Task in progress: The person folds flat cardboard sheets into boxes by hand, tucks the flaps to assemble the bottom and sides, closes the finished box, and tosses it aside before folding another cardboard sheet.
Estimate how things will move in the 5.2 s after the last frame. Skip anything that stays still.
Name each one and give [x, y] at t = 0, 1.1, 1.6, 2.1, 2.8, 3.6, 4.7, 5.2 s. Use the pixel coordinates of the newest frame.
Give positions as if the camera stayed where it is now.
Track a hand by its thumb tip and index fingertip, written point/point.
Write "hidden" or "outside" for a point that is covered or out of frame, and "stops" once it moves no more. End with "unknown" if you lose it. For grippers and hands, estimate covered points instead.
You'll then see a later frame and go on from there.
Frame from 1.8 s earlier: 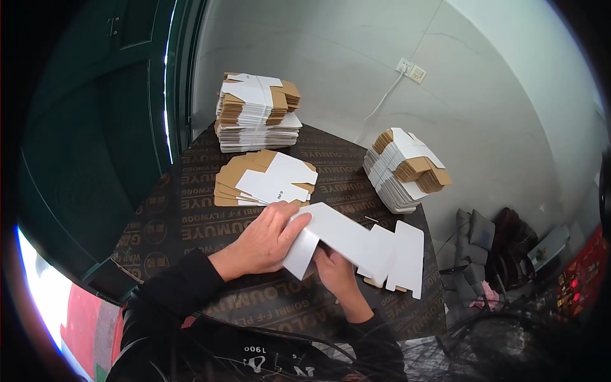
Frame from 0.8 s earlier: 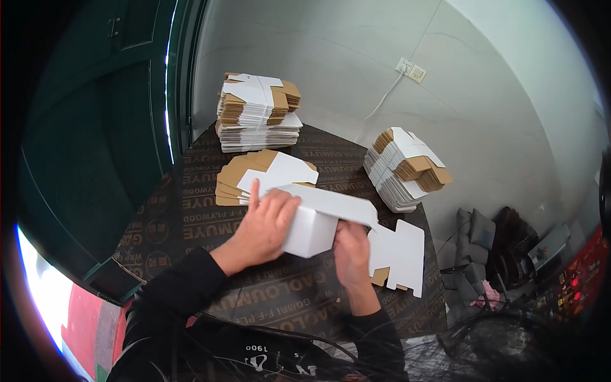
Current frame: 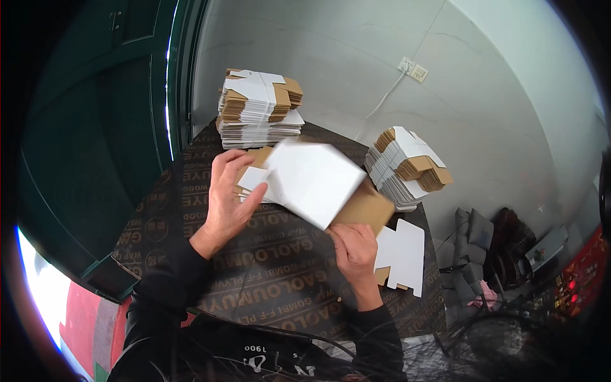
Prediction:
white cardboard box with brown interior: [320, 187] [309, 222] [308, 221] [293, 199] [295, 209] [305, 249] [331, 230] [329, 239]
left hand: [269, 190]/[251, 158] [295, 218]/[297, 215] [295, 217]/[288, 214] [278, 198]/[271, 196] [275, 194]/[279, 198] [321, 253]/[334, 204] [322, 219]/[310, 182] [319, 230]/[311, 189]
right hand: [337, 236]/[332, 229] [286, 256]/[284, 243] [284, 258]/[288, 238] [295, 255]/[302, 230] [331, 233]/[332, 222] [346, 240]/[343, 226] [357, 231]/[368, 202] [361, 221]/[364, 204]

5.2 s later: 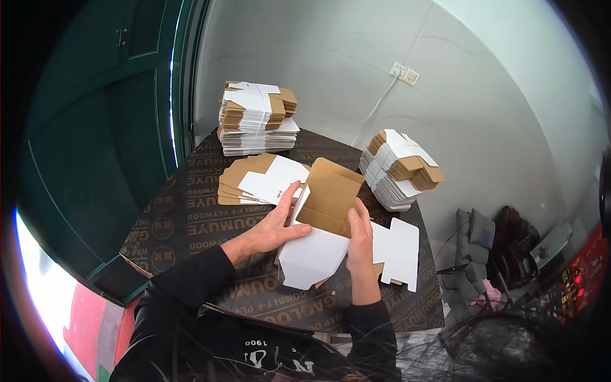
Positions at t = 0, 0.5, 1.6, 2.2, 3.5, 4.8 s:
white cardboard box with brown interior: [319, 232] [303, 235] [300, 230] [327, 267] [309, 270] [324, 251]
left hand: [308, 223]/[301, 187] [301, 192]/[298, 182] [294, 265]/[272, 190] [277, 198]/[299, 182] [288, 222]/[272, 234] [308, 212]/[316, 210]
right hand: [348, 215]/[352, 201] [324, 226]/[320, 224] [326, 263]/[317, 265] [353, 270]/[343, 258] [334, 297]/[341, 294] [353, 251]/[362, 247]

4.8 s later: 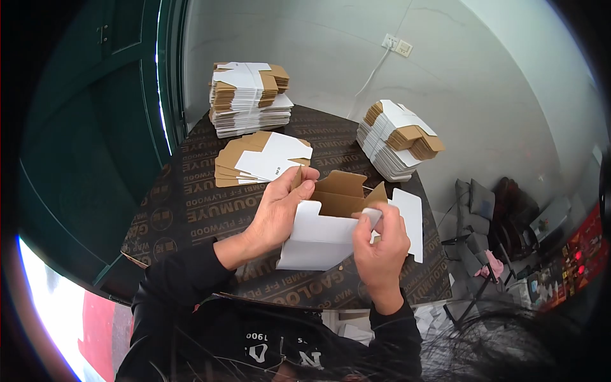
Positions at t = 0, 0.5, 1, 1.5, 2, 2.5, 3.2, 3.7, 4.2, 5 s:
left hand: [311, 184]/[318, 182] [314, 185]/[318, 180] [314, 199]/[303, 166] [315, 243]/[310, 189] [315, 235]/[320, 197] [316, 236]/[324, 201] [318, 229]/[327, 190] [313, 225]/[324, 184] [315, 230]/[328, 188] [318, 232]/[328, 191]
right hand: [360, 222]/[368, 217] [353, 214]/[362, 201] [325, 232]/[336, 219] [314, 241]/[333, 220] [374, 207]/[378, 194] [354, 189]/[361, 190] [369, 187]/[370, 182] [354, 204]/[353, 202] [457, 159]/[460, 119] [502, 180]/[505, 138]

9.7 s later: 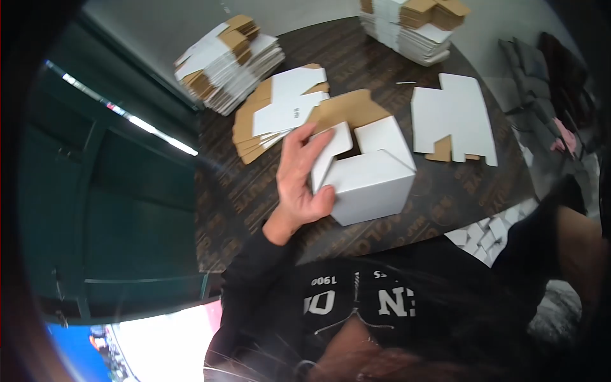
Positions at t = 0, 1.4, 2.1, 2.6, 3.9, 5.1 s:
white cardboard box with brown interior: [363, 167] [339, 174] [356, 184] [340, 173] [361, 153] [362, 158]
left hand: [343, 189]/[334, 135] [322, 193]/[305, 143] [346, 219]/[313, 129] [338, 211]/[294, 126] [322, 182]/[306, 133] [360, 203]/[319, 136]

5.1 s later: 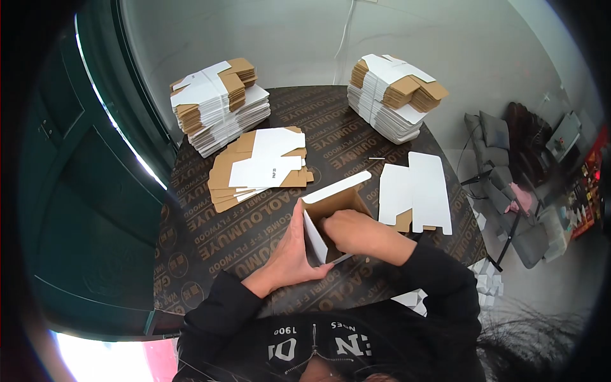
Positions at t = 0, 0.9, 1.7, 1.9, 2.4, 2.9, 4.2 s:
white cardboard box with brown interior: [334, 225] [334, 221] [314, 213] [308, 211] [310, 217] [306, 225] [305, 221]
left hand: [328, 266]/[300, 202] [327, 261]/[299, 196] [295, 247]/[273, 188] [297, 248]/[283, 196] [302, 247]/[296, 211] [303, 245]/[286, 204] [302, 248]/[285, 197]
right hand: [339, 238]/[336, 234] [333, 235]/[333, 236] [362, 199]/[361, 204] [345, 203]/[347, 206] [330, 223]/[340, 209] [323, 239]/[317, 214] [326, 236]/[308, 227]

